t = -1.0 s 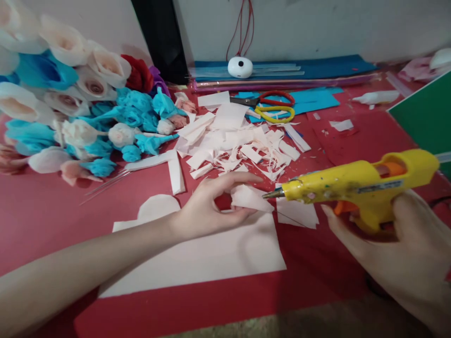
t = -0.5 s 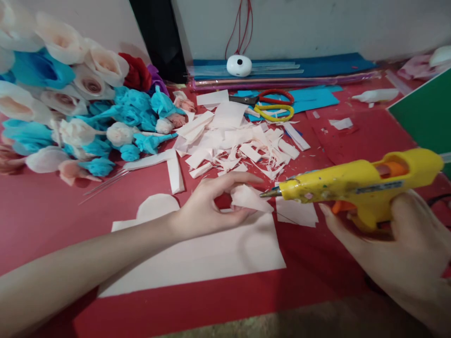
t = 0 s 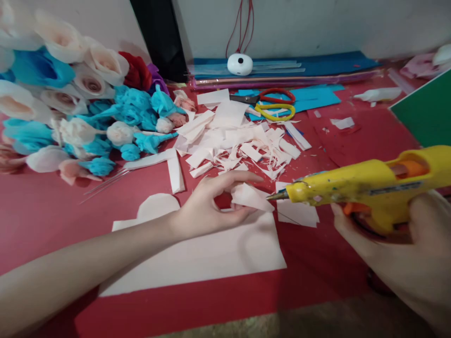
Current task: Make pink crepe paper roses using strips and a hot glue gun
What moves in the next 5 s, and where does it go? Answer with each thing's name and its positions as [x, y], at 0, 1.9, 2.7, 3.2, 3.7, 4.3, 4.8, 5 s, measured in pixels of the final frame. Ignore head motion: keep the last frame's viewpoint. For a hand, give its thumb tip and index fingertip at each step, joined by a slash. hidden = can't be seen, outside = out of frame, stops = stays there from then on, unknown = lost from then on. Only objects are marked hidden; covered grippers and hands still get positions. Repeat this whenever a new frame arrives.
left hand: [255, 211]/[263, 181] [253, 209]/[262, 182] [259, 208]/[261, 182] [255, 209]/[256, 181] [255, 208]/[256, 181] [253, 209]/[255, 178] stops

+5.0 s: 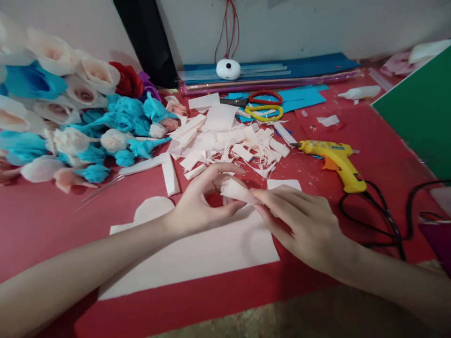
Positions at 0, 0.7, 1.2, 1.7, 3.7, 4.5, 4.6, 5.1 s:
pink paper rosebud on wire stem: [238, 191] [238, 191] [239, 193] [239, 195] [239, 195] [249, 180] [248, 181] [245, 183]
right hand: [263, 207]/[253, 196] [254, 214]/[251, 190] [252, 219]/[251, 188] [263, 198]/[256, 198] unknown

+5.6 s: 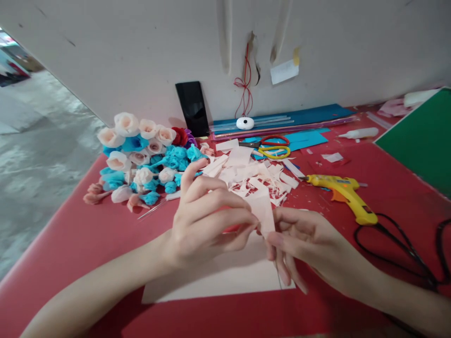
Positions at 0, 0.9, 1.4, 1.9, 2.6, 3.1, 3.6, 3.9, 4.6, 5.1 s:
pink paper rosebud on wire stem: [261, 208] [274, 178] [272, 179] [270, 182] [273, 238] [268, 233] [269, 206] [244, 236] [256, 314] [256, 314]
left hand: [255, 215]/[254, 224] [239, 199]/[250, 205] [236, 206]/[243, 210] [248, 199]/[245, 209] [262, 234]/[271, 224] [263, 234]/[259, 211] [250, 223]/[258, 180] [197, 219]/[200, 222] [181, 230]/[184, 225] [185, 231]/[188, 230]
right hand: [263, 233]/[276, 245] [272, 198]/[280, 207] [270, 199]/[275, 206] [269, 205]/[270, 209] [263, 234]/[257, 225] [260, 238]/[256, 229] [263, 226]/[262, 225] [262, 248]/[261, 245] [281, 300]/[279, 306] [284, 297]/[282, 305]

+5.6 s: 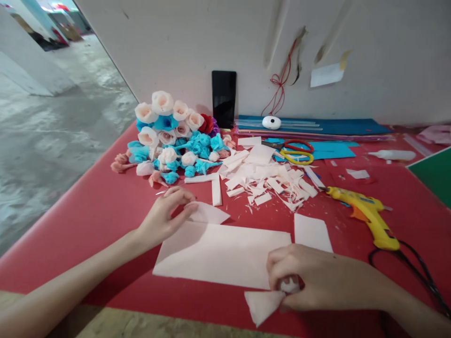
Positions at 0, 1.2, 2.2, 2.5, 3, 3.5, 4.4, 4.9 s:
pink paper rosebud on wire stem: [261, 305] [311, 227] [309, 219] [299, 208] [286, 189] [291, 192] [298, 204] [288, 184]
rounded pink crepe paper petal: [207, 214] hidden [348, 210] [334, 198] [328, 171] [334, 176] [350, 194] [337, 175]
left hand: [194, 205]/[193, 208] [304, 218]/[357, 212] [313, 228]/[329, 205] [308, 225]/[312, 227] [296, 205]/[304, 215] [304, 216]/[302, 225] [318, 229]/[325, 240] [298, 211]/[312, 209]
right hand: [286, 298]/[284, 301] [310, 223]/[310, 214] [319, 227]/[329, 218] [329, 227]/[340, 222] [301, 220]/[299, 228] [301, 223]/[297, 237] [304, 227]/[296, 235] [295, 228]/[294, 214]

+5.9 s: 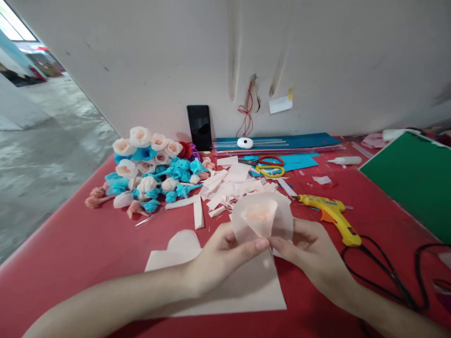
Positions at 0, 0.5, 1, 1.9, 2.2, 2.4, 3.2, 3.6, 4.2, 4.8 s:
pink paper rosebud on wire stem: [260, 218] [264, 221] [252, 235] [249, 223] [251, 224] [252, 225] [251, 233] [250, 229] [251, 231] [250, 235]
rounded pink crepe paper petal: [261, 216] [265, 230] [265, 231] [260, 219] [261, 219] [262, 220] [262, 239] [260, 234] [262, 234] [260, 238]
left hand: [267, 238]/[279, 246] [260, 250]/[270, 214] [263, 259]/[268, 208] [264, 238]/[259, 196] [266, 241]/[260, 198] [266, 238]/[259, 187] [263, 246]/[262, 190] [267, 245]/[264, 191] [264, 246]/[265, 192] [264, 252]/[262, 189]
right hand: [268, 238]/[269, 246] [277, 241]/[274, 247] [266, 252]/[272, 256] [267, 247]/[281, 245] [269, 238]/[277, 242] [273, 235]/[272, 235] [274, 244]/[275, 243] [276, 246]/[271, 241] [281, 247]/[273, 245] [289, 243]/[282, 245]

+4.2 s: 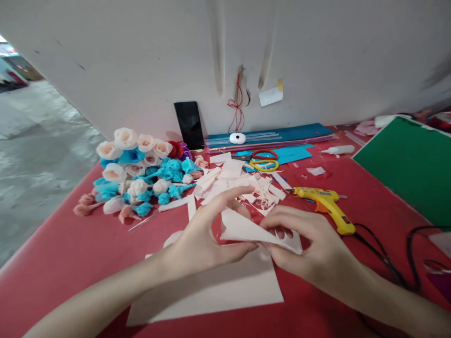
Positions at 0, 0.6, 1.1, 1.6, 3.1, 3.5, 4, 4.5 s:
yellow hot glue gun: [326, 202] [326, 202] [326, 202] [326, 202] [328, 207] [324, 203] [334, 201] [340, 203]
pink paper rosebud on wire stem: [241, 228] [239, 233] [243, 242] [248, 249] [209, 207] [209, 210] [206, 208] [210, 209]
rounded pink crepe paper petal: [252, 231] [249, 235] [251, 230] [258, 247] [213, 195] stops
left hand: [254, 243]/[253, 188] [254, 249]/[250, 185] [247, 257]/[259, 239] [233, 249]/[255, 267] [207, 223]/[220, 215] [210, 222]/[217, 215] [217, 216]/[209, 210] [216, 216]/[209, 212]
right hand: [272, 242]/[263, 242] [279, 238]/[272, 241] [267, 220]/[281, 241] [310, 189]/[305, 183] [298, 229]/[314, 206] [301, 229]/[313, 218] [305, 226]/[322, 224] [309, 225]/[332, 233]

